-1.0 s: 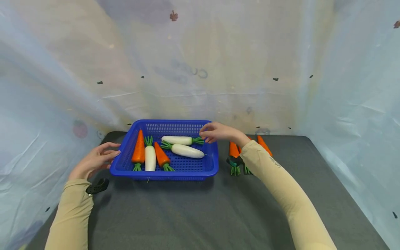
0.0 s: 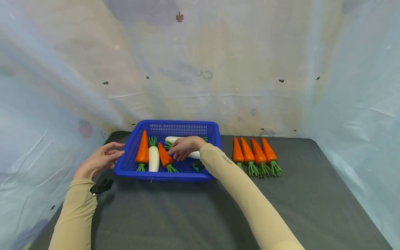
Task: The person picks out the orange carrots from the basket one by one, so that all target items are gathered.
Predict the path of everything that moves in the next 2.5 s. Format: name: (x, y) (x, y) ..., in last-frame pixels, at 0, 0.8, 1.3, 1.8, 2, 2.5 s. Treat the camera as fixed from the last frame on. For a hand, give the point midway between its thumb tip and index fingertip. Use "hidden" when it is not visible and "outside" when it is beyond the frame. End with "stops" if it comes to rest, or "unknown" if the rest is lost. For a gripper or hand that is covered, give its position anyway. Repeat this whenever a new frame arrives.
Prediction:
right hand: (165, 154) (162, 159) (163, 161) (163, 162) (163, 162) (161, 158)

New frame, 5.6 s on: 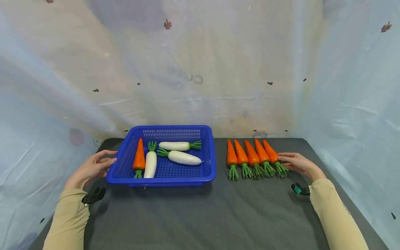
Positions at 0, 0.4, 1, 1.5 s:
right hand: (277, 157) (276, 156) (278, 147) (219, 129)

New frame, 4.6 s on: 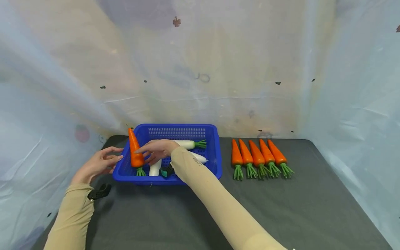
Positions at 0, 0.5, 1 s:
orange carrot with green top: (136, 151) (133, 152) (128, 156)
right hand: (133, 154) (132, 156) (127, 160)

